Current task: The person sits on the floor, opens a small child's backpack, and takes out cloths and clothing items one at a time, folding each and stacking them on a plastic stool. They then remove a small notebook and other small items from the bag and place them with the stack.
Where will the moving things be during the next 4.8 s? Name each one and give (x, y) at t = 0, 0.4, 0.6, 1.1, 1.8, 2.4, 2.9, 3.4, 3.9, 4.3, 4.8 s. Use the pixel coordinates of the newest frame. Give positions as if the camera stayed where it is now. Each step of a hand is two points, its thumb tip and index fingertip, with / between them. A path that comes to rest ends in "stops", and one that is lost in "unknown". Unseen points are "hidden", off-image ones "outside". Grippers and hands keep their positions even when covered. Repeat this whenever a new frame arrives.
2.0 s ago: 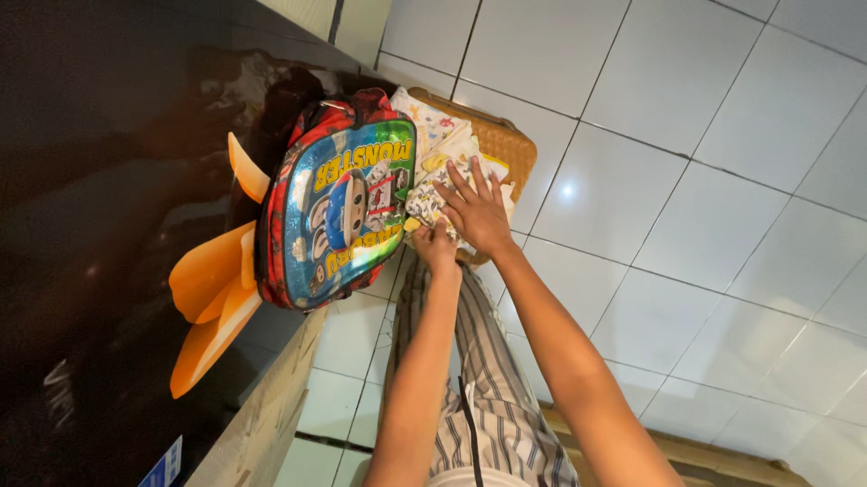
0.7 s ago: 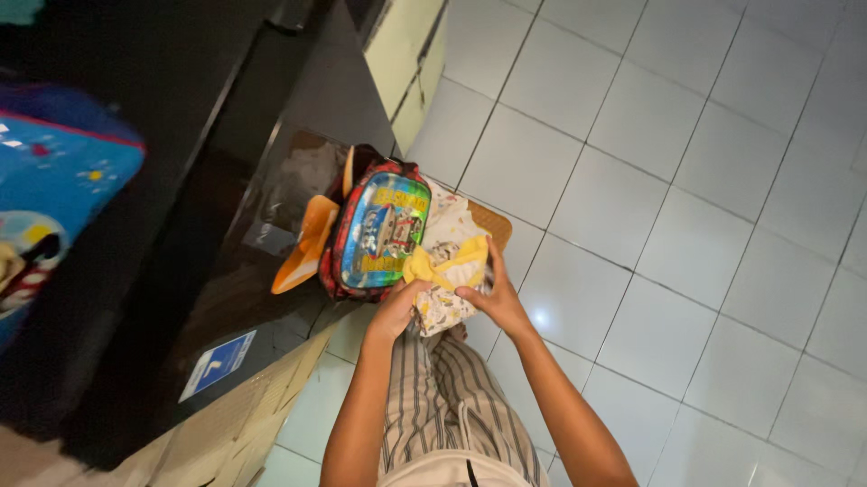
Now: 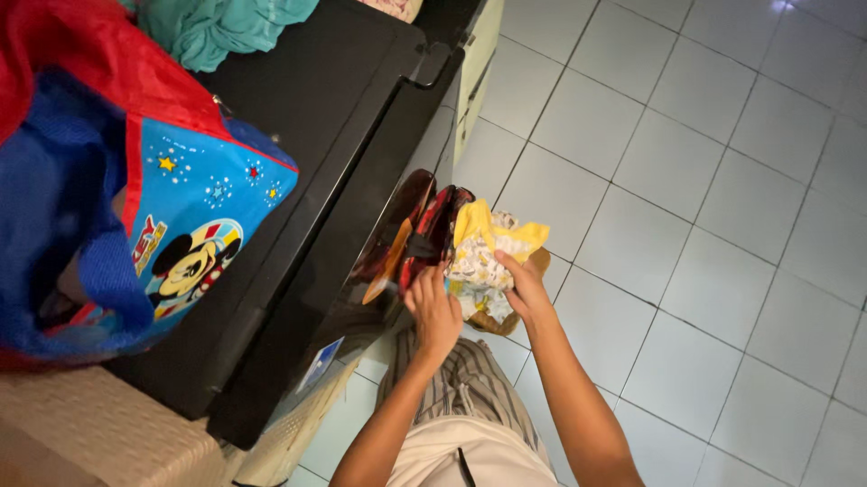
red cartoon child's backpack: (433, 241) (448, 249) (456, 251) (485, 260) (498, 274) (492, 268) (473, 262) (466, 259) (469, 263) (471, 267) (464, 264)
patterned garment with yellow trim: (490, 250) (501, 242) (503, 237) (505, 247) (533, 263) (494, 269) (460, 260) (469, 253) (453, 259) stops
left hand: (452, 294)/(437, 264) (475, 290)/(470, 273) (490, 292)/(486, 272) (461, 245)/(463, 229) (457, 278)/(463, 251) (427, 261)/(437, 232) (434, 264)/(433, 237) (431, 269)/(429, 245) (428, 275)/(429, 248) (426, 276)/(431, 245) (428, 280)/(437, 250)
right hand: (498, 254)/(497, 238) (511, 245)/(510, 222) (512, 239)/(517, 216) (510, 251)/(531, 230) (543, 265)/(563, 238) (499, 265)/(517, 246) (461, 252)/(482, 240) (437, 267)/(443, 242) (443, 254)/(451, 252) (431, 289)/(438, 285) (497, 271)/(498, 250)

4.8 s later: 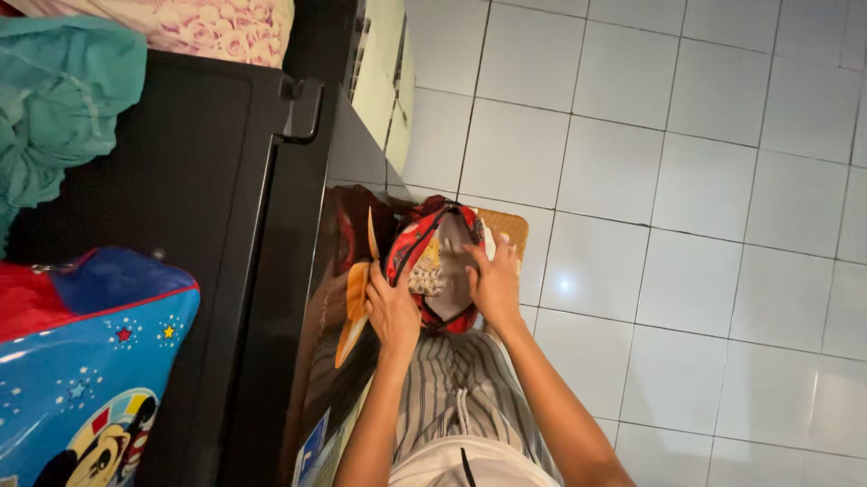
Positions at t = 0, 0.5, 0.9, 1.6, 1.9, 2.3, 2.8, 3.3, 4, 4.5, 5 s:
red cartoon child's backpack: (436, 265) (419, 264) (407, 264) stops
cream cloth with small hearts: (504, 248) (504, 248) (482, 253) (496, 262) (541, 272) (565, 276) (559, 302) (520, 274) (489, 268) (487, 254) (485, 259)
left hand: (405, 294)/(404, 261) (476, 288)/(473, 271) (503, 299)/(488, 274) (472, 281)/(444, 252) (527, 300)/(503, 255) (535, 273)/(537, 259) (521, 291)/(528, 277) (480, 248)/(476, 243) (473, 315)/(476, 307) (465, 268)/(452, 260) (456, 278)/(447, 266)
right hand: (470, 266)/(465, 245) (470, 250)/(470, 222) (500, 270)/(504, 247) (523, 273)/(526, 274) (544, 273)/(548, 273) (562, 293)/(565, 262) (588, 281)/(588, 263) (560, 238)/(561, 233) (518, 305)/(519, 298) (508, 268)/(507, 270) (505, 282)/(510, 276)

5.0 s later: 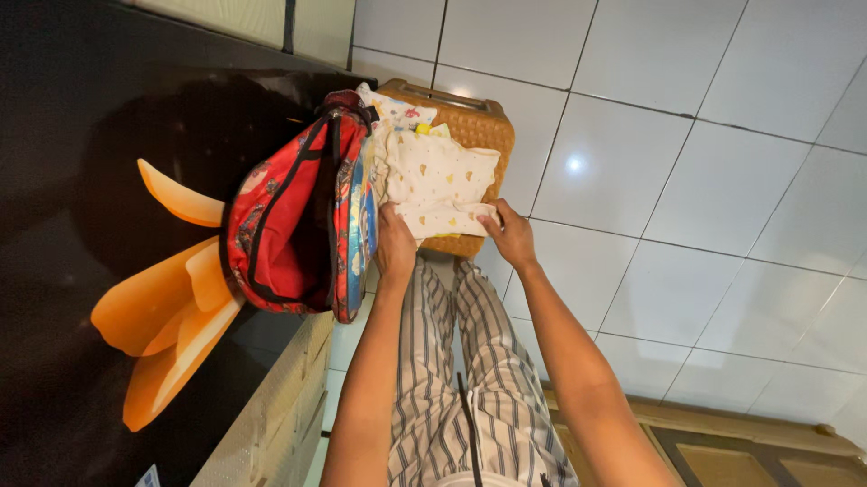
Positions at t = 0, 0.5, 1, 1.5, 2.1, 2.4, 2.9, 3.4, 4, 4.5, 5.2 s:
cream cloth with small hearts: (442, 185) (447, 183) (446, 191) (444, 201) (447, 200) (458, 198) (466, 201) (473, 188) (473, 186) (489, 200) (487, 169)
white bib with yellow edging: (439, 158) (439, 158) (439, 158) (439, 158) (439, 158) (439, 158) (439, 158) (439, 158) (439, 158) (450, 174) (425, 229)
left hand: (404, 205)/(392, 188) (415, 138)/(416, 99) (408, 145)/(409, 136) (408, 197)/(405, 188) (407, 199)/(389, 173) (417, 207)/(407, 193) (437, 218)/(440, 194) (471, 223)/(474, 186) (433, 186)/(406, 168) (447, 183)/(413, 161) (415, 235)/(400, 225)
right hand: (472, 211)/(482, 201) (458, 153)/(458, 125) (467, 158)/(472, 143) (481, 190)/(478, 163) (448, 219)/(433, 192) (425, 202)/(422, 181) (461, 192)/(464, 171) (478, 204)/(490, 170) (438, 201)/(466, 172) (498, 194)/(497, 174) (499, 169)/(499, 141)

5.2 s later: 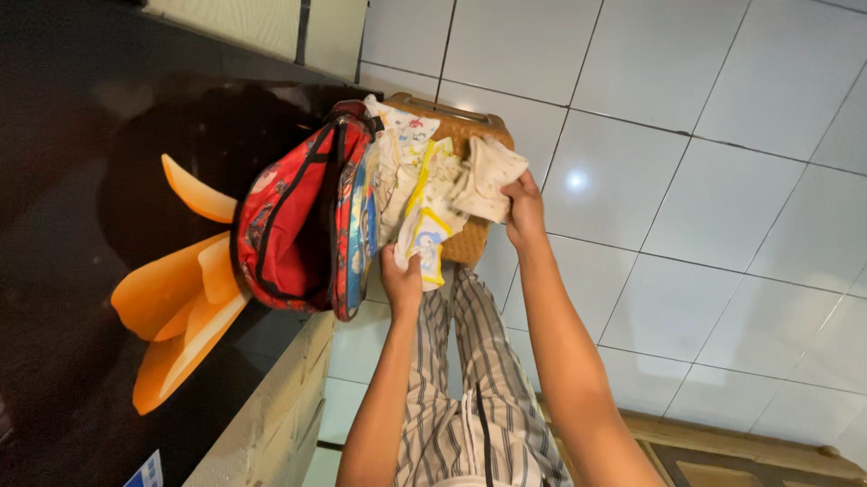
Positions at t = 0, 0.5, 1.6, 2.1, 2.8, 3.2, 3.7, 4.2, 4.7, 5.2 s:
cream cloth with small hearts: (488, 180) (470, 178) stops
white bib with yellow edging: (427, 237) (441, 252) (521, 278) (535, 306) (531, 324) (529, 397) (549, 392) (517, 291) (454, 168) (435, 196)
left hand: (417, 243)/(402, 233) (435, 246)/(426, 232) (470, 277)/(454, 247) (474, 273)/(475, 254) (427, 314)/(439, 303) (478, 350)/(498, 344) (528, 420)/(532, 404) (484, 295)/(472, 268) (437, 214)/(436, 203) (438, 228)/(428, 220)
right hand: (499, 180)/(500, 153) (455, 236)/(459, 219) (565, 246)/(580, 198) (598, 324)/(586, 290) (656, 290)/(648, 277) (587, 430)/(578, 424) (568, 353)/(570, 347) (564, 275)/(567, 230) (503, 199)/(501, 190) (465, 218)/(464, 209)

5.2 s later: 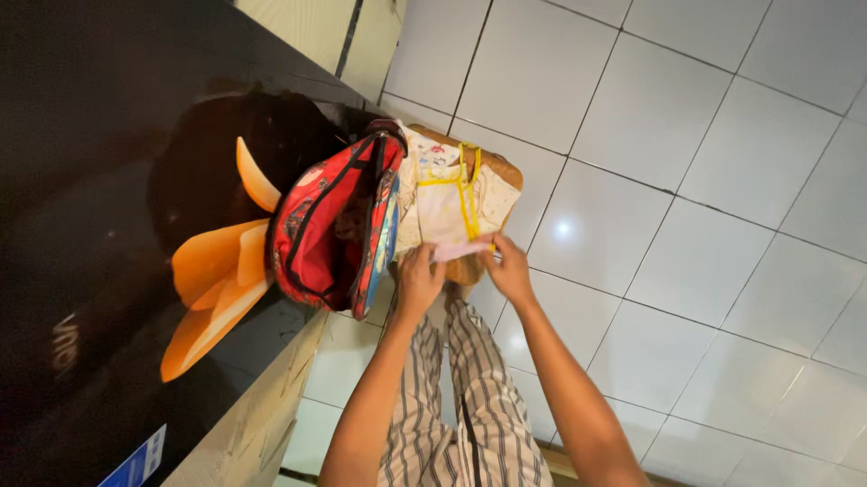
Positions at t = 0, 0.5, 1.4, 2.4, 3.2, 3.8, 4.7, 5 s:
white bib with yellow edging: (448, 219) (444, 206) (507, 174) (493, 201) stops
blue and red baby mitten: (454, 245) (454, 245) (454, 245) (448, 243) (474, 231) (496, 207) stops
pale yellow printed baby garment: hidden hidden (444, 198) (444, 198) (444, 198) (444, 198) (455, 221) (454, 229)
left hand: (447, 249)/(440, 241) (432, 197)/(417, 185) (497, 176)/(494, 151) (445, 240)/(431, 228) (469, 226)/(461, 206) (487, 190)/(480, 165) (434, 221)/(431, 208) (426, 229)/(426, 216)
right hand: (474, 243)/(473, 235) (467, 181)/(477, 167) (515, 189)/(531, 167) (450, 227)/(467, 186) (486, 220)/(486, 224) (493, 218)/(511, 196) (465, 233)/(469, 194) (466, 234)/(467, 190)

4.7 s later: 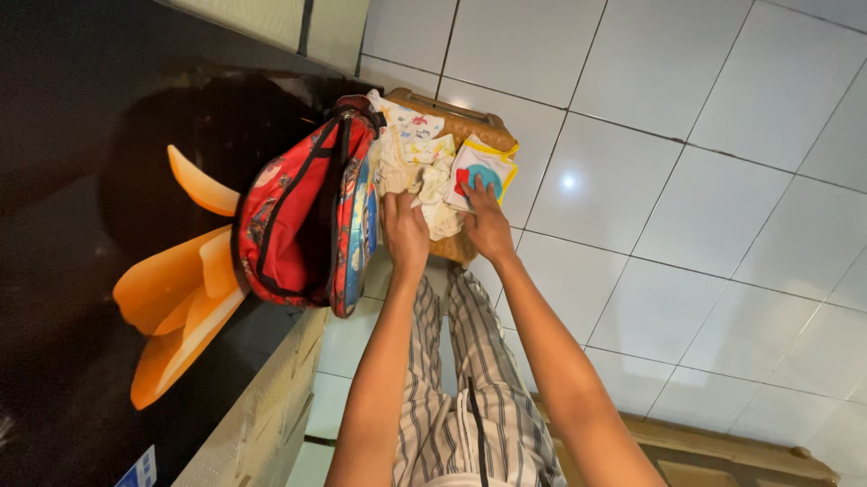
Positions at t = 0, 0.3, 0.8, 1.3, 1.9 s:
pale yellow printed baby garment: (433, 206) (429, 219) (447, 254) (462, 255) (469, 279)
left hand: (420, 199)/(415, 185) (410, 209)/(409, 195) (426, 223)/(427, 222) (415, 203)/(427, 192) (447, 215)/(436, 186)
right hand: (455, 207)/(456, 165) (456, 208)/(454, 161) (459, 223)/(467, 171) (451, 263)/(454, 231) (455, 228)/(470, 201)

